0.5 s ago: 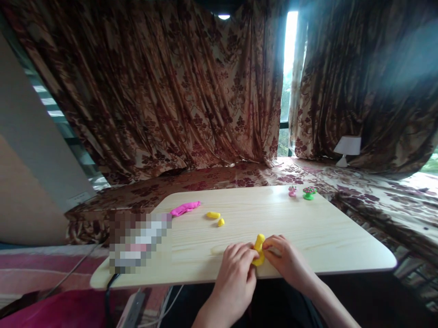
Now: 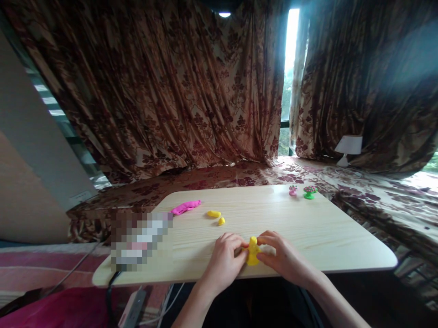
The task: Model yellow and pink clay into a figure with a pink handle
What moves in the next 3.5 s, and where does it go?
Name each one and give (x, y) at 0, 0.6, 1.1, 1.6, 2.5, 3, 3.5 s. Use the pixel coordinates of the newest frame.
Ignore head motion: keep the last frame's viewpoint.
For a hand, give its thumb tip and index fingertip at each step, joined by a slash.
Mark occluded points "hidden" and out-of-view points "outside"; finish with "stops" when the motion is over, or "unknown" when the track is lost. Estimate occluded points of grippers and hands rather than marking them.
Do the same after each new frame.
yellow clay stem with flat round base: (253, 252) (250, 253) (252, 255) (251, 255) (256, 256) (251, 235) (252, 239)
left hand: (246, 250)/(252, 250) (245, 243)/(251, 240) (249, 246)/(254, 243) (238, 248)/(244, 243) (252, 258)/(256, 254) (249, 235)/(247, 229) (248, 235)/(247, 227)
right hand: (260, 254)/(255, 250) (249, 251)/(255, 251) (251, 253)/(253, 250) (265, 249)/(261, 252) (281, 258)/(262, 250) (280, 244)/(269, 243) (274, 246)/(266, 245)

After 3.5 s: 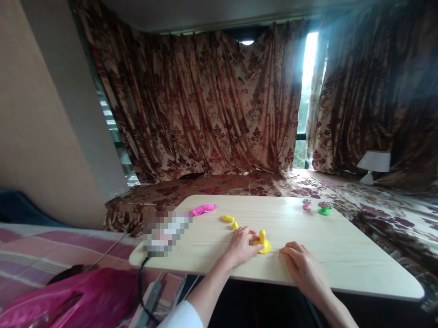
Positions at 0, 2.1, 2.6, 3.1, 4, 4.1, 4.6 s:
left hand: (259, 239)/(259, 232) (247, 240)/(246, 233) unknown
right hand: (284, 252)/(276, 250) (264, 246)/(264, 240) unknown

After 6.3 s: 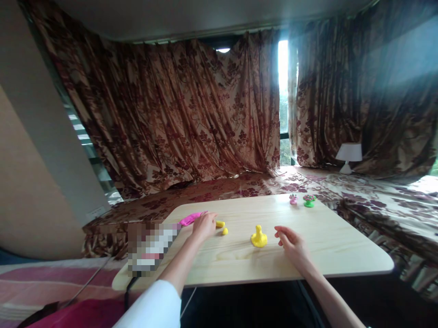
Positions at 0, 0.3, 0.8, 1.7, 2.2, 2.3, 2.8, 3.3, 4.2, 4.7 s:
larger yellow clay lump: (220, 224) (223, 224) (247, 264) (232, 265) (224, 265) (221, 264) (252, 264) (245, 263) (245, 255) hidden
small yellow clay bit: (224, 231) (224, 231) (224, 231) (224, 231) (224, 231) (224, 231) (225, 230) (245, 254) hidden hidden
left hand: (221, 221)/(220, 216) (226, 227)/(226, 225) (244, 257)/(252, 269) (209, 248)/(207, 273) (230, 253)/(231, 246) (229, 252)/(232, 248) (230, 225)/(230, 220) (244, 244)/(252, 243) (235, 242)/(253, 240) (237, 248)/(252, 248)
right hand: (276, 231)/(275, 229) (273, 236)/(269, 232) (251, 260)/(248, 260) (251, 282)/(239, 276) (254, 284)/(242, 268) (251, 284)/(240, 266) (255, 269)/(250, 254) (251, 265)/(247, 260) (244, 261)/(235, 251) (259, 243)/(264, 271)

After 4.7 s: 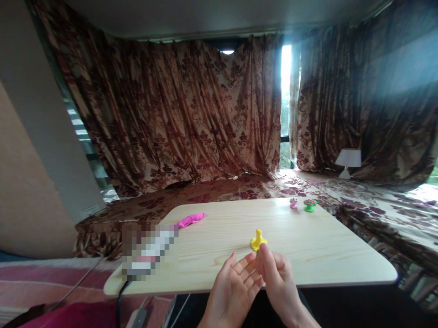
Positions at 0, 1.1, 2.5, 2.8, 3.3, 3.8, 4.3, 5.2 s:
larger yellow clay lump: hidden hidden hidden (230, 260) (223, 250) (260, 274) hidden hidden
left hand: (239, 253)/(254, 253) (222, 252)/(233, 232) (216, 240)/(229, 226) (228, 246)/(238, 234) (219, 236)/(229, 248) (219, 242)/(218, 235) (229, 253)/(226, 243) (230, 254)/(227, 244)
right hand: (264, 249)/(268, 279) (214, 267)/(210, 236) (198, 298)/(191, 261) (228, 230)/(223, 212) (256, 248)/(247, 236) (252, 262)/(241, 255) (281, 233)/(279, 227) (278, 248)/(274, 237)

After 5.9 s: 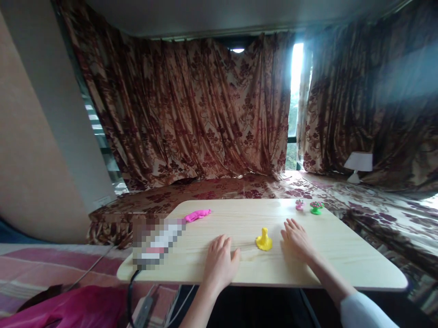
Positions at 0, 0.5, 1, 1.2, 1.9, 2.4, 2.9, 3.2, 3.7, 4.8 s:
right hand: (283, 234)/(283, 225) (282, 246)/(279, 233) (294, 253)/(292, 241) (283, 236)/(282, 227) (280, 233)/(280, 223) (287, 251)/(284, 238) (298, 248)/(295, 235) (285, 233)/(286, 224) (285, 248)/(282, 237) (306, 241)/(304, 232)

